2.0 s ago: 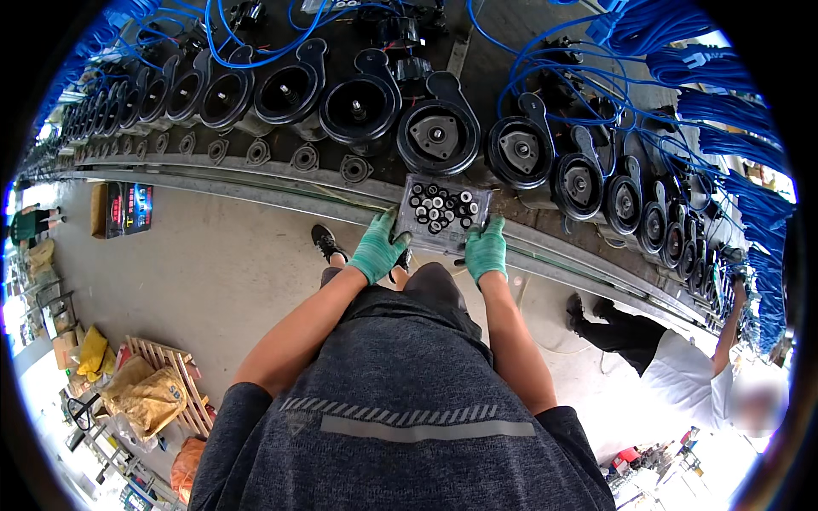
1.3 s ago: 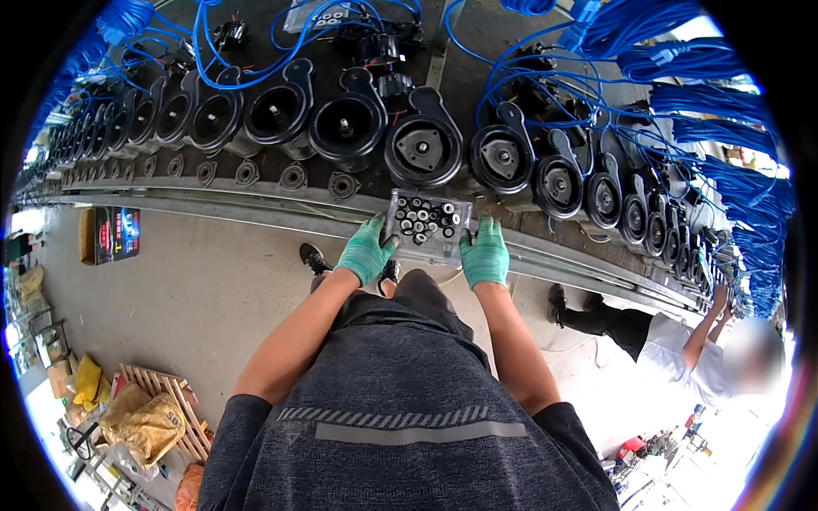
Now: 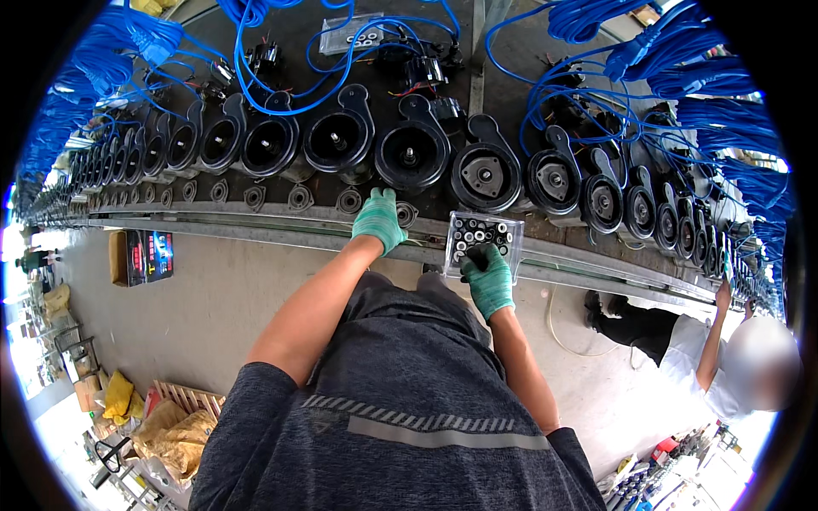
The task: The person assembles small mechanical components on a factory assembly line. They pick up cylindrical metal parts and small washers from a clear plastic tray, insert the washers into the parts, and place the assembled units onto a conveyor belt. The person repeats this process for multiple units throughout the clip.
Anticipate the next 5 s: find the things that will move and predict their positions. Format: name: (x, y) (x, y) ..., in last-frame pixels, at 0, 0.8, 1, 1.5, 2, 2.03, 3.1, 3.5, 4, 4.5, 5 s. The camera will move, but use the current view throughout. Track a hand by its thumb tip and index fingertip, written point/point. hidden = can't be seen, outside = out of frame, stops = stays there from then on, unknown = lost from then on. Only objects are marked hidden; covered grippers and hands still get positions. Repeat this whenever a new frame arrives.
triangular metal plate: (404, 213) (427, 235) (428, 241) (428, 244) (430, 238) (431, 238) (423, 220) (415, 143) (410, 152) stops
left hand: (403, 232)/(388, 196) (427, 252)/(414, 213) (433, 259)/(423, 214) (422, 251)/(422, 230) (426, 246)/(427, 226) (426, 246)/(428, 226) (416, 225)/(416, 201) (344, 222)/(340, 200) (366, 219)/(346, 189) (366, 217)/(349, 187) (376, 228)/(364, 201)
right hand: (461, 260)/(467, 253) (441, 236)/(444, 222) (437, 244)/(435, 235) (435, 250)/(435, 240) (437, 244)/(440, 235) (437, 245)/(440, 235) (431, 228)/(433, 210) (430, 158)/(431, 145) (486, 230)/(479, 216) (466, 261)/(466, 251) (465, 254)/(465, 244)

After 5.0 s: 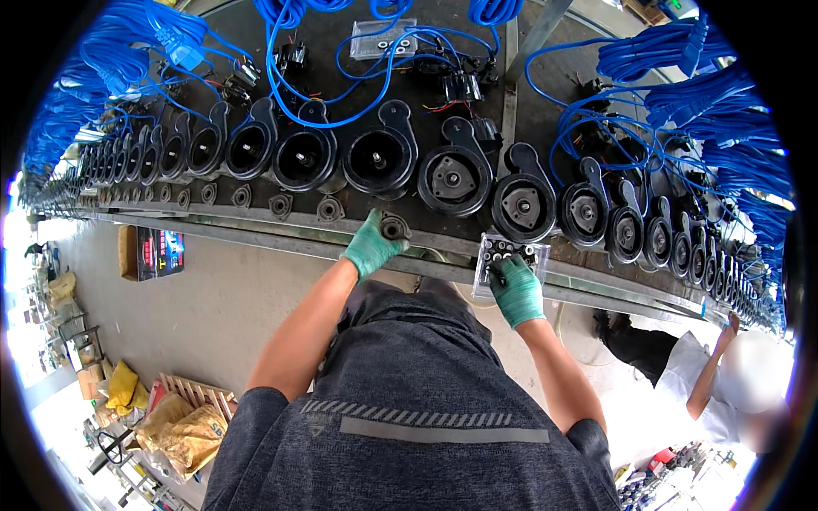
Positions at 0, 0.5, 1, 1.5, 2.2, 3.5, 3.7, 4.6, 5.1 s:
clear plastic tray of washers: (511, 266) (511, 266) (511, 266) (511, 266) (511, 266) (509, 267) (460, 261) (382, 237) (382, 237)
triangular metal plate: (394, 229) (394, 244) (388, 252) (389, 255) (388, 158) (385, 155) stops
left hand: (407, 245)/(394, 216) (402, 268)/(407, 231) (389, 263)/(398, 237) (385, 263)/(388, 243) (344, 225)/(331, 188) (352, 195)/(382, 168) (352, 190)/(371, 165) (337, 237)/(346, 199) (328, 232)/(334, 194)
right hand: (493, 276)/(494, 266) (407, 266)/(406, 255) (396, 267)/(406, 246) (393, 264)/(400, 256) (400, 172)/(401, 160) (472, 275)/(484, 271) (425, 271)/(435, 263) (406, 258)/(408, 239) (406, 256)/(417, 242)

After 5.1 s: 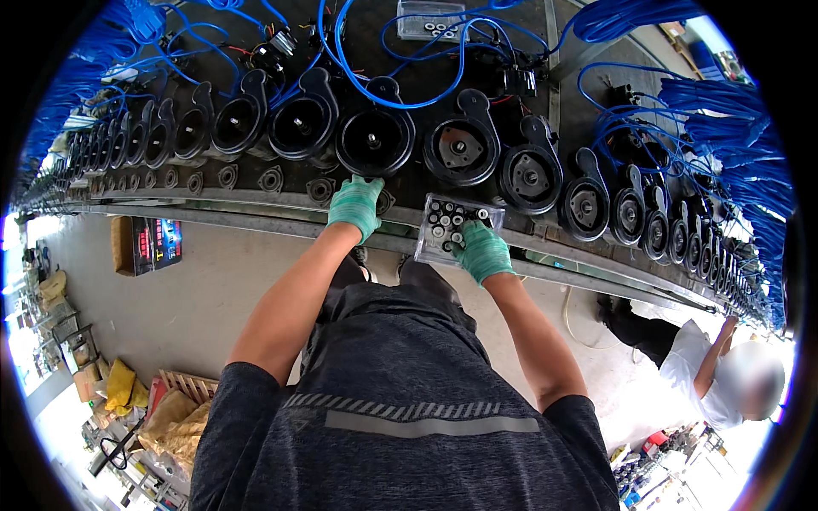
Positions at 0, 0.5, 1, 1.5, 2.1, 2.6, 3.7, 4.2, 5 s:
triangular metal plate: (382, 201) (379, 216) (363, 222) (359, 223) (361, 225) (354, 180) (371, 140) stops
triangular metal plate: (320, 189) (320, 189) (320, 189) (320, 189) (320, 189) (320, 189) (326, 193) (339, 222) (343, 223)
small round washer: hidden (410, 227) (367, 225) (367, 226) (367, 230) hidden hidden hidden hidden
small round washer: hidden hidden hidden hidden hidden hidden hidden (375, 227) (346, 226)
left hand: (372, 221)/(377, 180) (389, 236)/(378, 197) (380, 239)/(371, 202) (362, 238)/(367, 207) (360, 234)/(364, 213) (346, 213)/(333, 172) (336, 214)/(321, 177) (357, 240)/(345, 205) (346, 235)/(346, 210)
right hand: (454, 246)/(464, 232) (406, 237)/(417, 221) (362, 235)/(385, 212) (366, 239)/(385, 209) (371, 231)/(377, 221) (378, 200)/(379, 184) (451, 253)/(464, 245) (381, 234)/(386, 229) (350, 224)/(360, 217)

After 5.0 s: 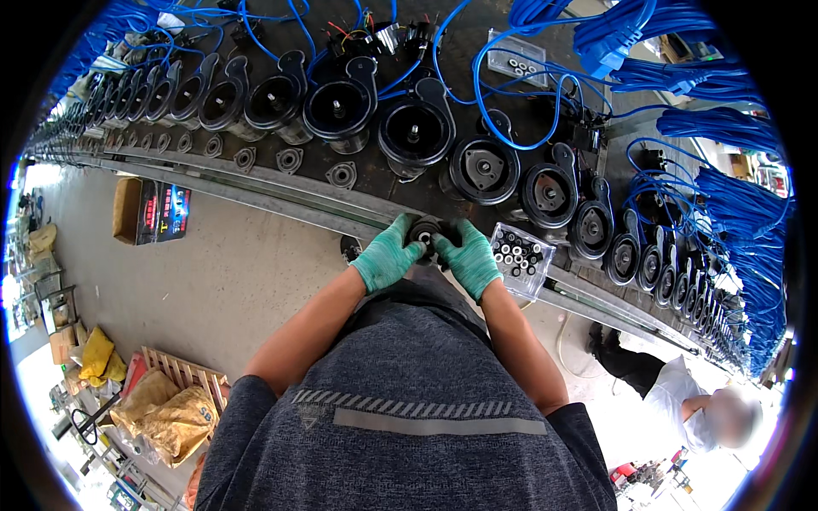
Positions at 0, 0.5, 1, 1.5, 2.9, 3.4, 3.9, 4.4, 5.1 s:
triangular metal plate: (426, 235) (421, 236) (424, 134) (410, 127) stops
triangular metal plate: (341, 175) (341, 175) (341, 175) (341, 175) (341, 175) (332, 182) (326, 200) stops
left hand: (424, 247)/(425, 222) (415, 242)/(418, 225) (371, 200)/(358, 166) (334, 226)/(333, 207) (355, 193)/(343, 161) (347, 194)/(346, 180) (324, 191)/(339, 184) (323, 199)/(335, 180) (323, 206)/(331, 187)
right hand: (432, 238)/(438, 232) (425, 243)/(431, 233) (434, 152)/(442, 143) (431, 162)/(426, 144) (418, 234)/(427, 220) (413, 229)/(426, 218) (330, 215)/(349, 198) (336, 203)/(341, 202) (329, 207)/(335, 200)

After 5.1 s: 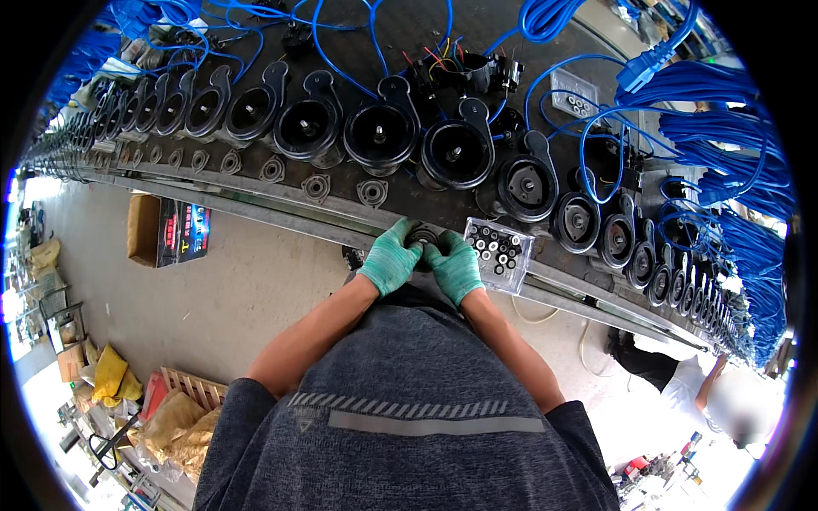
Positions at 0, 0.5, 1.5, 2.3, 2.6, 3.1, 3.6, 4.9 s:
triangular metal plate: (423, 238) (469, 143) (459, 152) stops
triangular metal plate: (372, 193) (372, 193) (372, 193) (371, 202) (355, 206) (350, 206) (353, 212) (381, 130)
small round washer: hidden hidden hidden (391, 212) (365, 210) (356, 210) (358, 217) hidden
left hand: (418, 244)/(424, 225) (388, 227)/(384, 203) (384, 210)/(367, 176) (379, 223)/(374, 190) (364, 232)/(375, 195) (349, 211)/(360, 191) (352, 214)/(353, 199) (328, 203)/(313, 174)
right hand: (427, 247)/(429, 239) (473, 157)/(473, 143) (473, 266)/(483, 248) (389, 223)/(400, 209) (368, 223)/(372, 200) (365, 214)/(369, 212) (361, 216)/(373, 212) (505, 262)/(507, 248)

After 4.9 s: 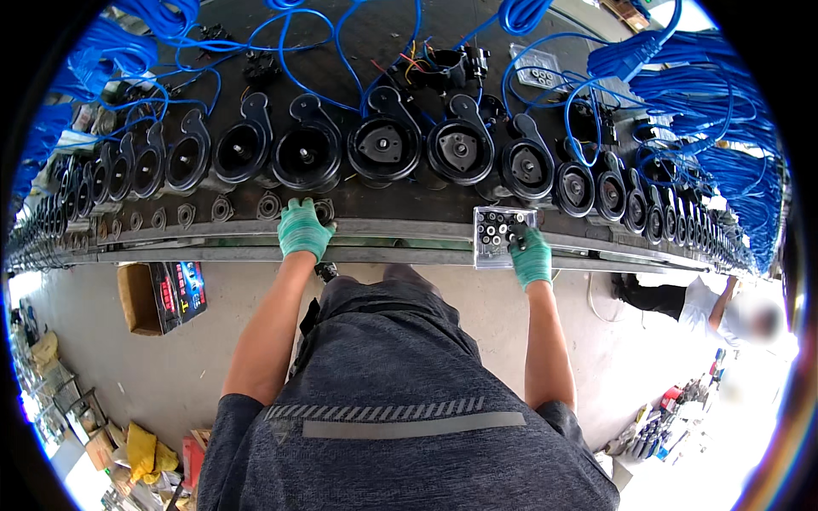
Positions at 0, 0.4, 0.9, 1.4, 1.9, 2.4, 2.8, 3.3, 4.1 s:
triangular metal plate: (322, 211) (318, 221) (353, 227) (381, 230) (381, 233) (377, 232) (317, 153) (318, 151) hidden
small round washer: hidden hidden (491, 235) (384, 236) (383, 236) (378, 237) hidden hidden hidden
left hand: (332, 226)/(309, 202) (331, 228)/(314, 208) (346, 222)/(353, 210) (373, 235)/(382, 211) (378, 238)/(382, 214) (375, 240)/(377, 219) (308, 232)/(300, 208) (295, 255)/(291, 234) (273, 246)/(274, 232)
right hand: (513, 240)/(513, 227) (480, 245)/(490, 232) (490, 236)/(497, 235) (391, 235)/(396, 236) (393, 236)/(398, 230) (381, 239)/(388, 233) (330, 165)/(330, 150) (349, 184)/(342, 162) (472, 239)/(477, 225)

